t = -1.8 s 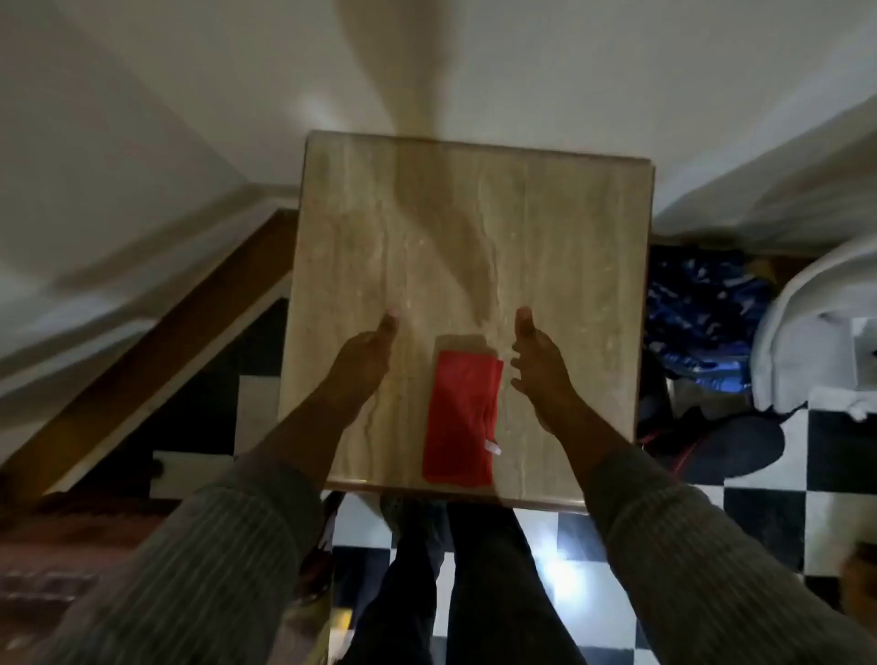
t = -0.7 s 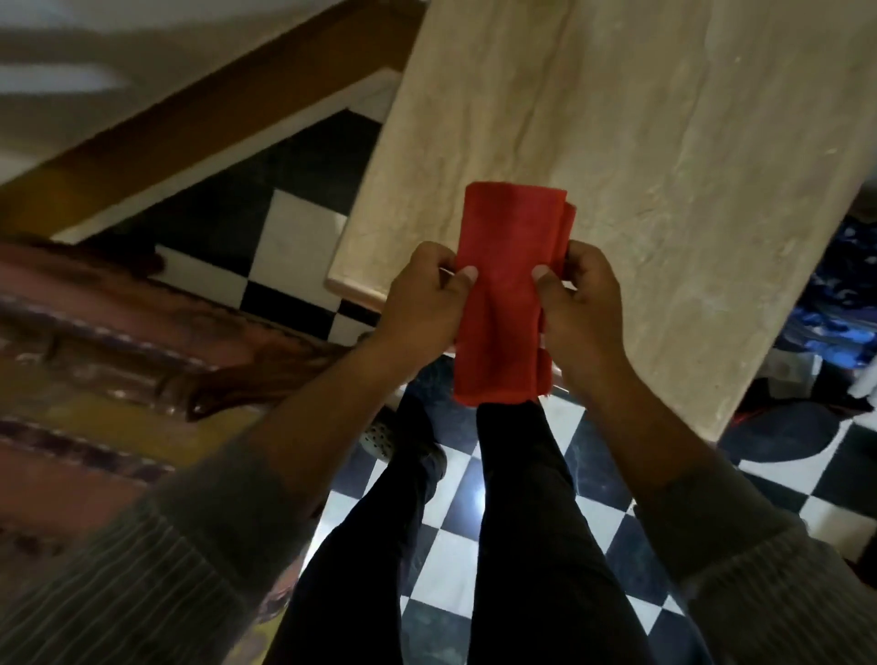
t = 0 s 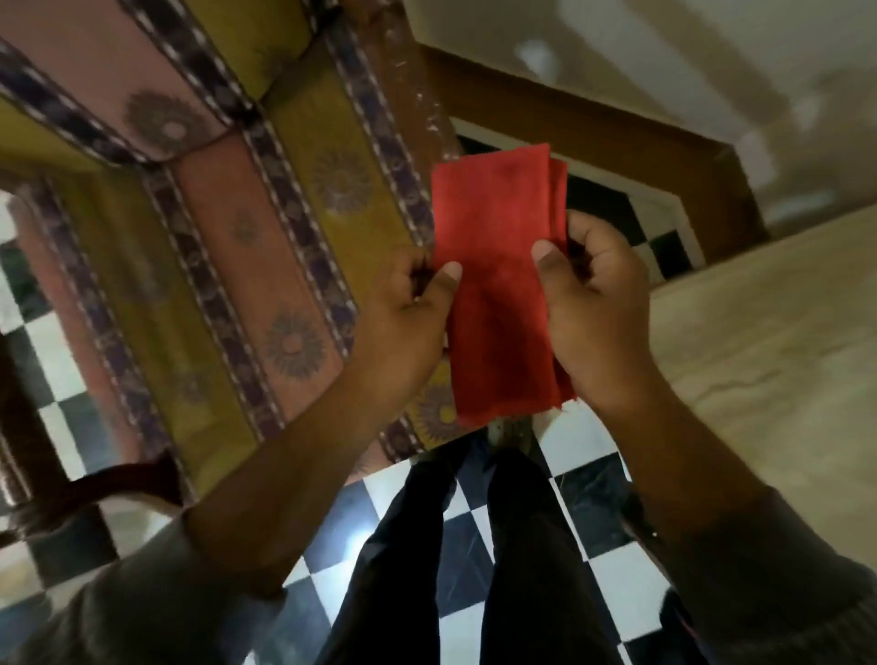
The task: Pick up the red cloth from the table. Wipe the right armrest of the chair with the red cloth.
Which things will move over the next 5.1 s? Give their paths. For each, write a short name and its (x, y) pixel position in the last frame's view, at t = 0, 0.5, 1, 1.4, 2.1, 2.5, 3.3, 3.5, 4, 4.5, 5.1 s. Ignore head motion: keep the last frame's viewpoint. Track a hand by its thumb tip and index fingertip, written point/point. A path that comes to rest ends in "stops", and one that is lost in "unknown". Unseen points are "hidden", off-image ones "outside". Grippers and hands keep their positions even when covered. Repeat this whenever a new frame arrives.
folded red cloth: (500, 284) (476, 258) (473, 258) (466, 239) (446, 217) (443, 213) (430, 174) (429, 162) (417, 137) (404, 114) (371, 29)
left hand: (448, 260)/(449, 273) (434, 259)/(434, 276) (396, 269)/(392, 291) (409, 281)/(376, 248) (425, 267)/(384, 216) (421, 264)/(368, 214) (424, 267)/(371, 218) (423, 267)/(372, 219) (422, 239)/(370, 195) (390, 178)/(343, 125) (392, 183)/(344, 130)
right hand: (542, 233)/(540, 211) (507, 214)/(517, 180) (453, 287)/(474, 219) (445, 259)/(440, 180) (421, 232)/(437, 147) (421, 232)/(438, 145) (413, 175)/(433, 88) (400, 179)/(399, 103) (376, 157)/(386, 61) (370, 121)/(370, 49) (327, 37)/outside

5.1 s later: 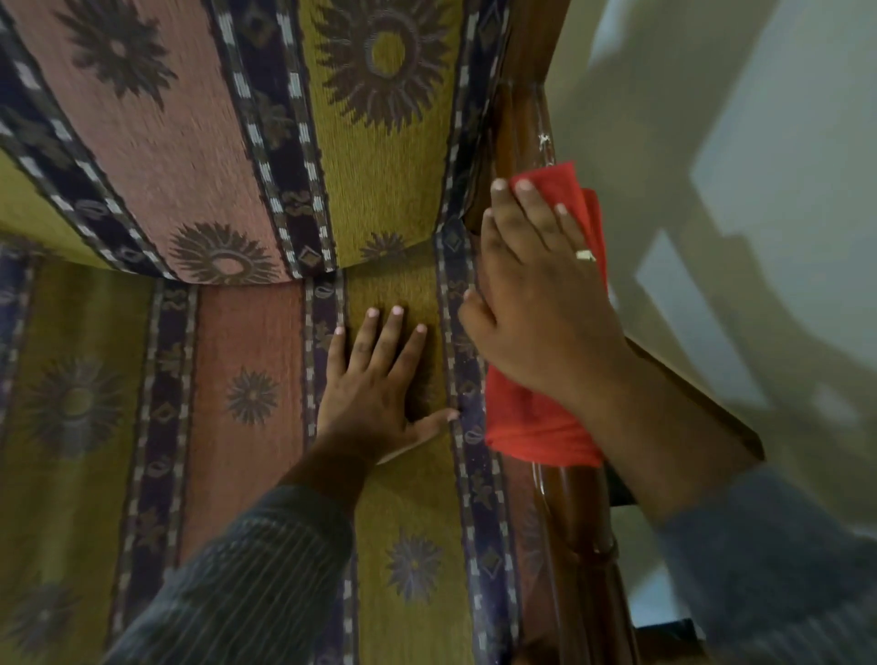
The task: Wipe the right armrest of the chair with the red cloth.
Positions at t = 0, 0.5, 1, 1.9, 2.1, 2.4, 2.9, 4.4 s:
folded red cloth: (545, 315) (538, 265) (542, 240) (528, 201) (527, 201) (522, 201) (550, 353) (529, 222)
right hand: (471, 281)/(493, 203) (464, 228)/(503, 134) (502, 182)/(519, 105) (510, 119)/(553, 67) (487, 152)/(515, 71) (488, 135)/(532, 65) (503, 299)/(533, 214) (487, 166)/(520, 90)

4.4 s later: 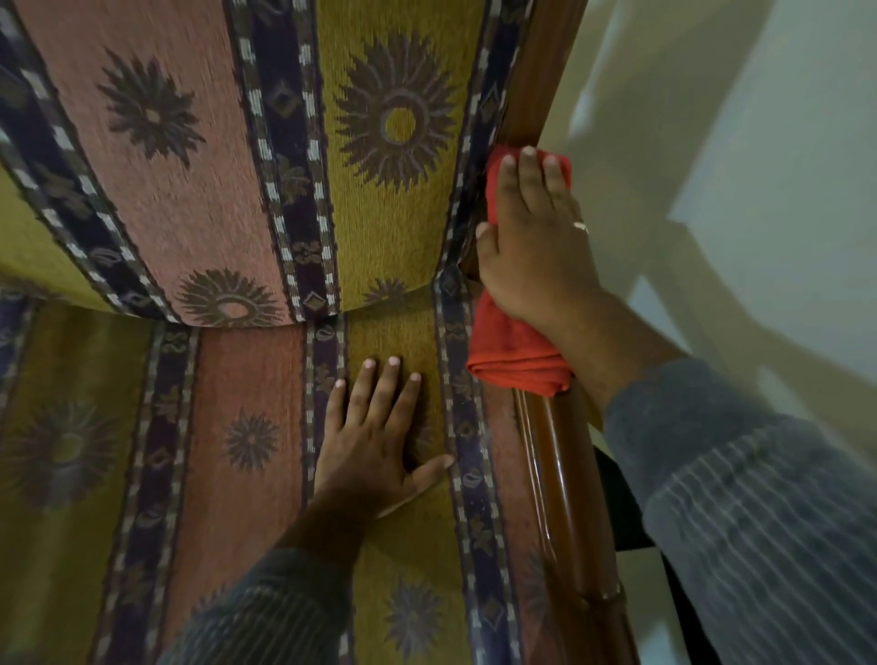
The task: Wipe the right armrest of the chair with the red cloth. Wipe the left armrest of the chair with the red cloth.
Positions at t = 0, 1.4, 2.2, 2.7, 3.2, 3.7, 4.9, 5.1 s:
folded red cloth: (525, 271) (548, 415) (560, 480) (598, 655) (607, 661) (586, 661) outside outside
left hand: (449, 454)/(411, 377) (460, 466)/(404, 391) (459, 497)/(403, 412) (459, 501)/(404, 414) (481, 537)/(464, 510) (515, 616)/(524, 658) outside outside
right hand: (486, 222)/(516, 156) (500, 374)/(536, 297) (491, 418)/(537, 339) (498, 632)/(559, 500) (627, 582)/(646, 492) (650, 608)/(629, 584) outside outside

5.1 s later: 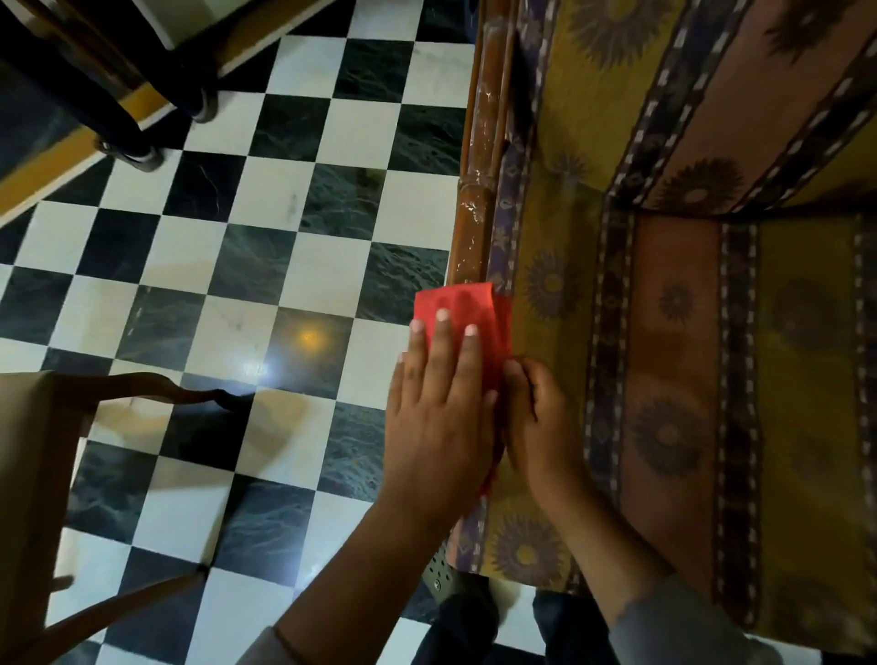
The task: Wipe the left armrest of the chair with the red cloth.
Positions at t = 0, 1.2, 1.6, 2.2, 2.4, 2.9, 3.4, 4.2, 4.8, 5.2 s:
folded red cloth: (456, 398) (459, 382) (464, 345) (477, 265) (482, 235) (489, 195) (499, 114) (500, 110) (500, 115) (500, 118)
left hand: (489, 386)/(462, 326) (497, 368)/(474, 304) (498, 328)/(474, 266) (507, 242)/(491, 179) (515, 211)/(508, 144) (522, 162)/(507, 97) (530, 74)/(513, 7) (526, 65)/(507, 4) (527, 80)/(505, 14) (532, 92)/(519, 23)
right hand: (508, 362)/(492, 365) (502, 390)/(528, 348) (503, 392)/(528, 348) (501, 388)/(525, 343) (501, 331)/(520, 284) (500, 259)/(514, 217) (496, 252)/(518, 213) stops

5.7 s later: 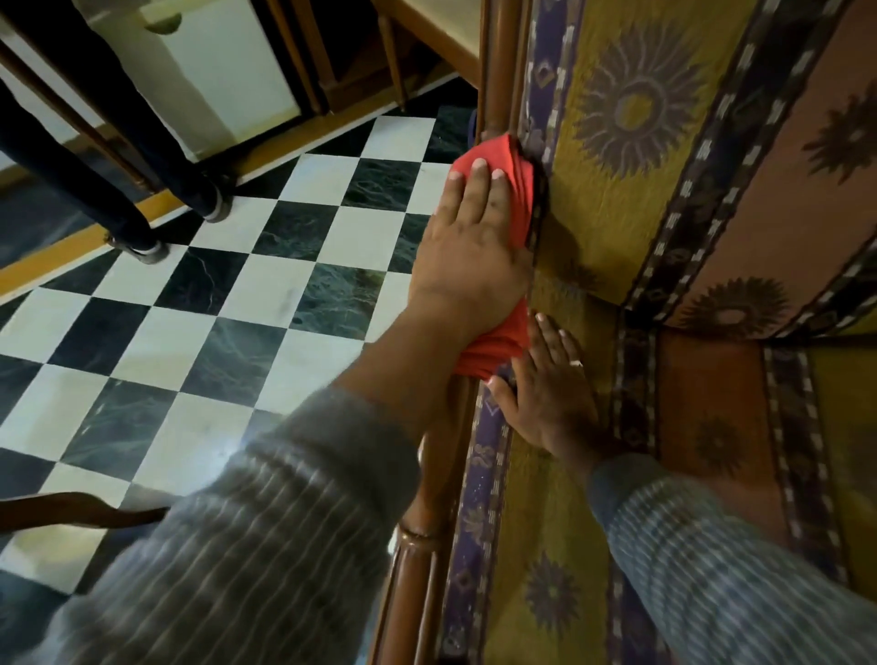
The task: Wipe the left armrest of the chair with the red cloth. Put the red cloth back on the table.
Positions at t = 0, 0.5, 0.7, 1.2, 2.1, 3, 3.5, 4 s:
folded red cloth: (489, 256) (475, 325) (448, 468) (428, 511) (423, 557) outside hidden hidden
left hand: (521, 237)/(491, 170) (512, 309)/(483, 233) (505, 452)/(485, 356) (480, 502)/(444, 404) (489, 562)/(465, 456) outside unknown
right hand: (492, 372)/(522, 331) (495, 415)/(528, 366) (502, 457)/(526, 403) (486, 526)/(520, 458) (488, 520)/(522, 466) outside/(567, 664) unknown

